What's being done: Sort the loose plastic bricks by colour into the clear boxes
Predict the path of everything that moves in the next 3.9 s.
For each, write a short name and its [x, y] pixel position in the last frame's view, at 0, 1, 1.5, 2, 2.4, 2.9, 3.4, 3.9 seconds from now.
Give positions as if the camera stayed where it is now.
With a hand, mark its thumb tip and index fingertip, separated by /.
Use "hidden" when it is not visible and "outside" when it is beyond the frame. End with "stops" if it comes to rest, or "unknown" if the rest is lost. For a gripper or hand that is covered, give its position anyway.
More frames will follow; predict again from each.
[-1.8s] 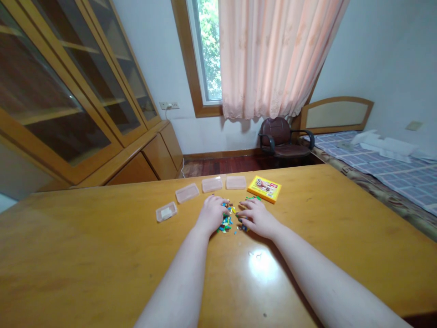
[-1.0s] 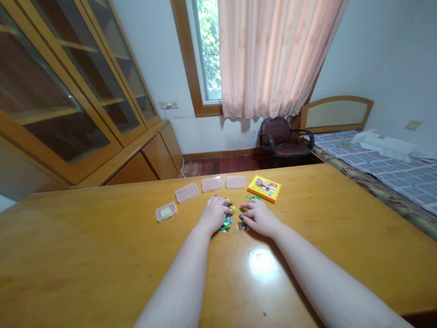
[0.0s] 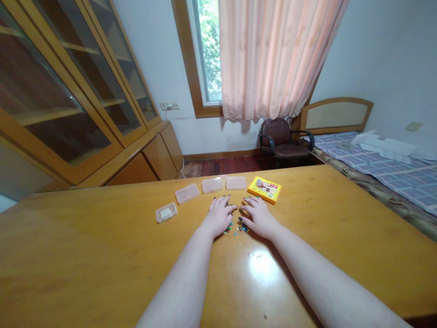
pile of small multicoloured plastic bricks: [231, 226] [227, 222] [229, 216] [234, 217] [236, 226] [232, 222] stops
left hand: [229, 215]/[236, 207] [223, 210]/[230, 207] [231, 225]/[226, 209] [242, 222]/[227, 207] [234, 216]/[237, 207] [213, 212]/[221, 206] [221, 215]/[228, 213] [224, 216]/[233, 214]
right hand: [241, 218]/[240, 210] [242, 219]/[243, 203] [241, 220]/[238, 209] [245, 211]/[239, 206] [244, 212]/[241, 218] [242, 216]/[236, 215] [242, 213]/[243, 220] [241, 215]/[237, 215]

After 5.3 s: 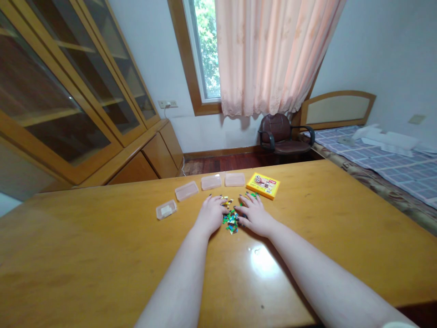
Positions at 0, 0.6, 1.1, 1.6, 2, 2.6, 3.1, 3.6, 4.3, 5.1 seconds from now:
left hand: [225, 212]/[231, 213] [225, 213]/[233, 212] [223, 212]/[230, 214] [224, 213]/[232, 214] [223, 210]/[232, 206] [221, 210]/[227, 210] [223, 215]/[230, 217] [224, 212]/[231, 211] [223, 211]/[230, 202] [225, 208]/[230, 198]
right hand: [237, 219]/[235, 209] [238, 217]/[234, 211] [241, 211]/[240, 206] [237, 219]/[234, 211] [237, 219]/[234, 210] [244, 207]/[245, 202] [236, 223]/[232, 213] [236, 224]/[231, 213] [237, 216]/[236, 204] [234, 214]/[233, 202]

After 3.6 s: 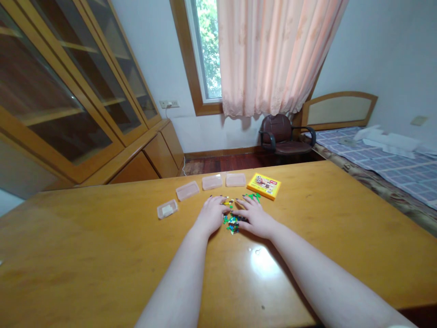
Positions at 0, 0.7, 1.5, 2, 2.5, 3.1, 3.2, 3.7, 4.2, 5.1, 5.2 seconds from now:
left hand: [225, 212]/[232, 212] [223, 211]/[231, 202] [225, 208]/[231, 199] [224, 208]/[229, 200] [223, 208]/[229, 203] [229, 215]/[235, 218] stops
right hand: [237, 224]/[232, 213] [238, 216]/[237, 204] [235, 214]/[234, 202] [236, 213]/[235, 202] [234, 214]/[232, 203] [244, 213]/[235, 212] [244, 214]/[236, 215] [245, 212]/[237, 213] [246, 210]/[238, 212] [246, 212]/[241, 217] [246, 212]/[241, 217]

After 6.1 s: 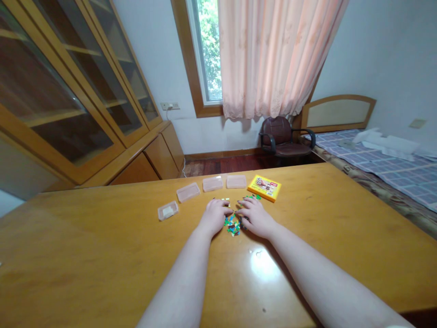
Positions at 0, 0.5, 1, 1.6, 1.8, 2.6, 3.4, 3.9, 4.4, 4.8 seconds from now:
pile of small multicoloured plastic bricks: [233, 224] [231, 221] [228, 219] [227, 217] [227, 217] [228, 217] [230, 220] stops
left hand: [228, 214]/[234, 213] [221, 220]/[225, 222] [218, 222]/[222, 218] [221, 229]/[221, 233] [224, 231]/[226, 233] unknown
right hand: [242, 218]/[235, 215] [240, 219]/[235, 213] [237, 226]/[231, 219] [236, 230]/[230, 223] [236, 229]/[230, 220] [235, 231]/[229, 221] [239, 219]/[235, 214] [235, 230]/[229, 223] [239, 217]/[237, 210] [239, 218]/[236, 212]

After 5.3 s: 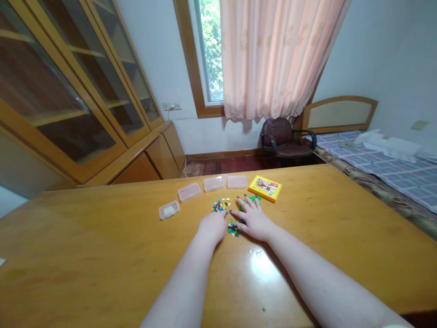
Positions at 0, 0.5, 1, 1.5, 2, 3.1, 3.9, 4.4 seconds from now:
left hand: [223, 220]/[227, 213] [223, 225]/[227, 223] [227, 232]/[230, 229] [232, 236]/[234, 229] [232, 234]/[235, 227] [229, 233]/[233, 226] [232, 236]/[236, 227] [235, 240]/[239, 234]
right hand: [235, 225]/[232, 212] [238, 224]/[234, 214] [240, 226]/[233, 219] [246, 223]/[236, 220] [246, 227]/[237, 226] [242, 217]/[240, 205] [245, 220]/[237, 218] [243, 220]/[245, 226]

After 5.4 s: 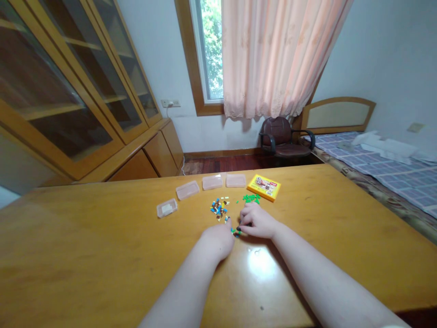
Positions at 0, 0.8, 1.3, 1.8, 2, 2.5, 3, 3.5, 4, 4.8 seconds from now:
left hand: [230, 235]/[231, 223] [234, 239]/[233, 235] [235, 240]/[235, 233] [234, 234]/[233, 222] [228, 231]/[228, 221] [233, 242]/[231, 240] [230, 235]/[230, 222] [236, 241]/[236, 227] [235, 239]/[235, 230] [236, 239]/[238, 227]
right hand: [239, 229]/[243, 232] [242, 219]/[245, 224] [242, 217]/[246, 224] [242, 214]/[239, 215] [239, 225]/[237, 224] [242, 212]/[239, 211] [241, 222]/[240, 224] [244, 213]/[243, 218] [243, 216]/[241, 217] [245, 210]/[241, 210]

